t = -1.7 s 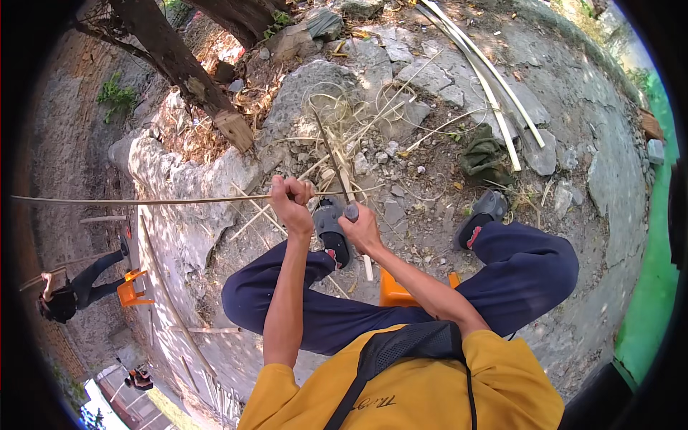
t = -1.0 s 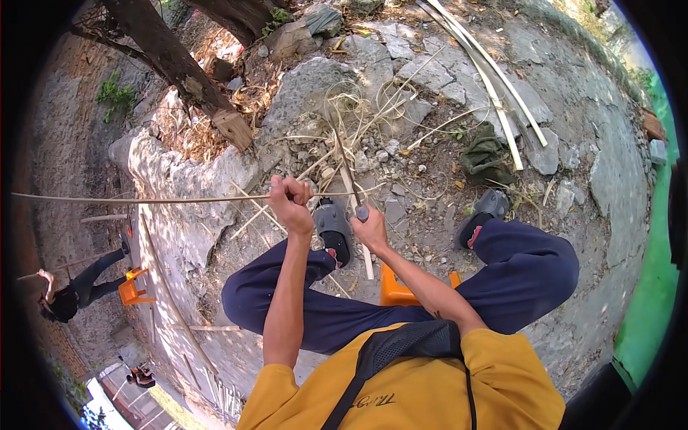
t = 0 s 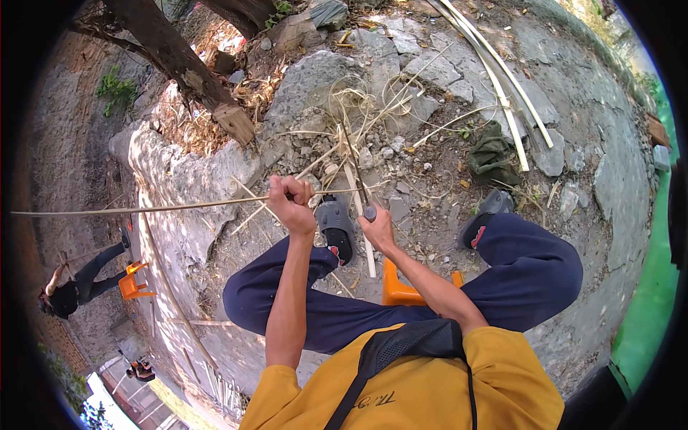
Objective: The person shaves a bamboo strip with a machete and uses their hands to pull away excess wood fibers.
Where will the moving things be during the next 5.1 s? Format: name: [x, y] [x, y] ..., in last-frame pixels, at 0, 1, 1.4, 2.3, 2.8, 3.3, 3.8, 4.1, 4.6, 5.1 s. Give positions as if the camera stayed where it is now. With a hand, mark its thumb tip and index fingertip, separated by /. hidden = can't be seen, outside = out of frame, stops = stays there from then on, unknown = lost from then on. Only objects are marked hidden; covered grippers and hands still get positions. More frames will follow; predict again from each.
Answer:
machete with a wooden handle: [356, 174] [377, 185] [376, 186] [408, 226] [411, 226] [411, 228] [409, 232] [404, 230] [406, 230] [409, 227]
long thin bamboo strip: [199, 205] [204, 209] [204, 206] [204, 160] stops
left hand: [267, 177]/[292, 201] [255, 179]/[283, 200] [255, 177]/[282, 198] [263, 153]/[292, 175] [262, 150]/[292, 172] [269, 153]/[296, 178] stops
right hand: [362, 214]/[368, 213] [377, 214]/[383, 215] [381, 223]/[387, 219] [402, 245]/[404, 247] [406, 237]/[408, 244] [412, 230]/[408, 245] [408, 236]/[407, 249] stops

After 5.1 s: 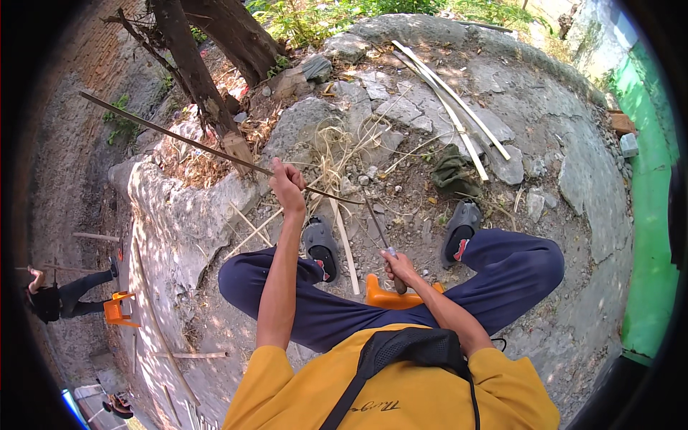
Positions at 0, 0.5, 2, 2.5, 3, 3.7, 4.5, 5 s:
machete with a wooden handle: [385, 241] [379, 238] [385, 239] [386, 234] [392, 232] [374, 235] [358, 244] [364, 227]
long thin bamboo strip: [225, 155] [223, 152] [224, 155] [223, 161] [216, 247] [336, 326] [348, 326] [349, 315]
left hand: [271, 157]/[290, 180] [273, 156]/[292, 179] [272, 157]/[291, 180] [316, 173]/[323, 175] [341, 203]/[340, 208] [366, 255]/[358, 257] [368, 264]/[361, 265] [368, 261]/[360, 264]
right hand: [382, 249]/[385, 259] [377, 248]/[381, 257] [382, 246]/[384, 256] [383, 251]/[388, 253] [388, 249]/[390, 251] [383, 261]/[385, 257] [381, 264]/[385, 257] [380, 244]/[384, 242]

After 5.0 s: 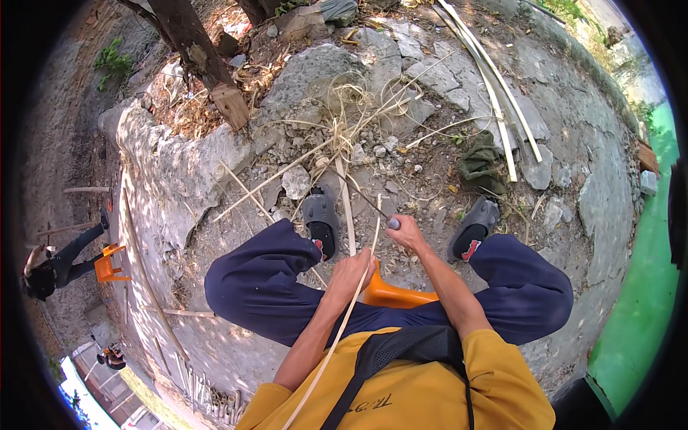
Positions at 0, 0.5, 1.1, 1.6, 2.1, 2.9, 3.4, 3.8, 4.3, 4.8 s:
machete with a wooden handle: [372, 204] [368, 193] [360, 203] [357, 201] [355, 198] [356, 192] [360, 198] [363, 211] stops
long thin bamboo strip: [347, 314] [339, 309] [329, 304] [328, 301] [327, 303] [324, 298] [319, 299] [335, 307] stops
left hand: [374, 256]/[365, 258] [368, 250]/[361, 253] [359, 256]/[353, 258] [355, 256]/[348, 259] [356, 256]/[349, 259] [354, 253]/[348, 256] [349, 252]/[344, 255] [358, 267]/[351, 269] [358, 275]/[351, 276] [356, 277]/[350, 277]
right hand: [387, 228]/[392, 224] [387, 218]/[392, 216] [388, 221]/[391, 216] [386, 220]/[387, 215] [385, 216]/[385, 211] [385, 211]/[388, 209] [387, 218]/[389, 212] [392, 230]/[394, 224] [393, 235]/[394, 229] [387, 228]/[390, 224]

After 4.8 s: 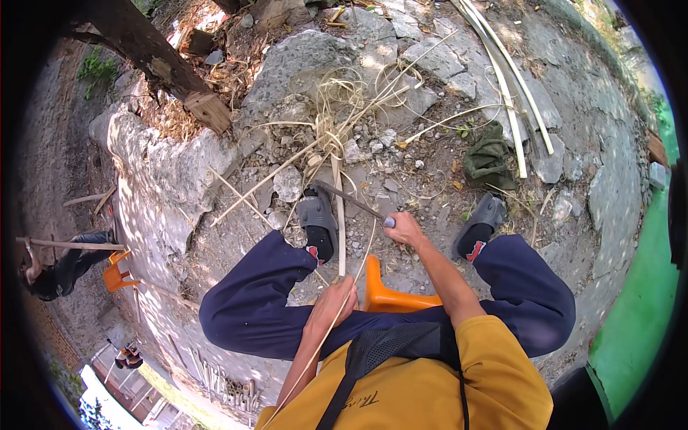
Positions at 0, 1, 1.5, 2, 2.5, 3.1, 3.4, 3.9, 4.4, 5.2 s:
machete with a wooden handle: [360, 205] [375, 215] [367, 218] [364, 212] [359, 215] [363, 212] [362, 210] [362, 220] [363, 210] [366, 210]
right hand: [386, 226]/[388, 221] [401, 239]/[402, 232] [399, 238]/[399, 233] [394, 232]/[394, 226] stops

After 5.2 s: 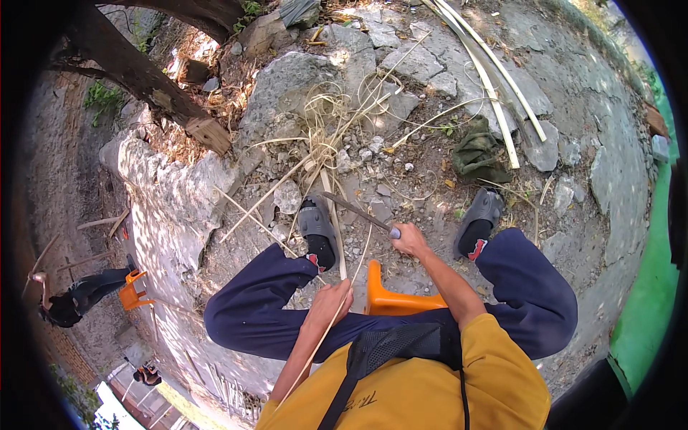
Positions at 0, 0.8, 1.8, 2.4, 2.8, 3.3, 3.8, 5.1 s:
machete with a wooden handle: [365, 216] [369, 206] [371, 206] [372, 207] [372, 210] [379, 210] [370, 220] [375, 211]
long thin bamboo strip: [330, 325] [326, 319] [326, 321] [320, 323] [318, 320] [320, 320] [309, 320] [303, 321]
left hand: [350, 291]/[345, 290] [351, 286]/[346, 284] [350, 288]/[346, 285] [347, 284]/[342, 282] [346, 283]/[341, 281] [347, 282]/[341, 281] [344, 278]/[339, 279] [344, 266]/[340, 268]

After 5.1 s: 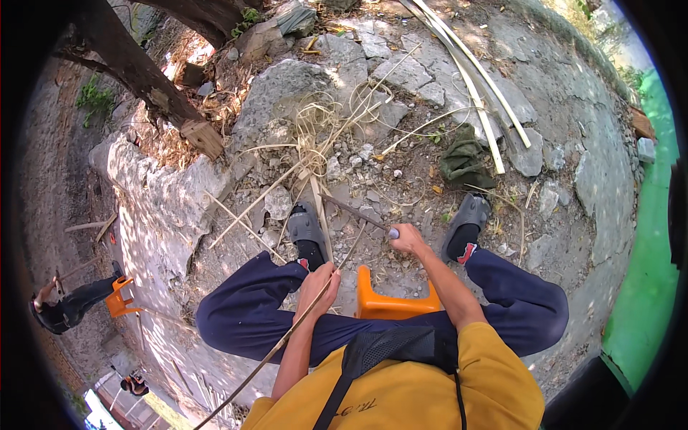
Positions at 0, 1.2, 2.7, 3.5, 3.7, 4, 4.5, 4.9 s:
machete with a wooden handle: [364, 217] [449, 184] [540, 159] [579, 197] [577, 200] [570, 203] [537, 187] [491, 190]
long thin bamboo strip: [296, 325] [189, 234] [503, 182] [506, 201] [495, 184] [394, 59] [371, 134] [357, 159]
left hand: [336, 269]/[332, 271] [287, 262]/[285, 222] [391, 268]/[386, 210] [340, 250]/[330, 247] [328, 242]/[324, 248] [311, 208]/[321, 219] [345, 196]/[349, 208] [342, 192]/[344, 202]
right hand: [395, 237]/[393, 232] [456, 225]/[465, 230] [475, 197]/[488, 191] [556, 178]/[561, 184] [556, 180]/[558, 186] [552, 182]/[554, 183] [508, 192]/[511, 192] [466, 211]/[472, 211]

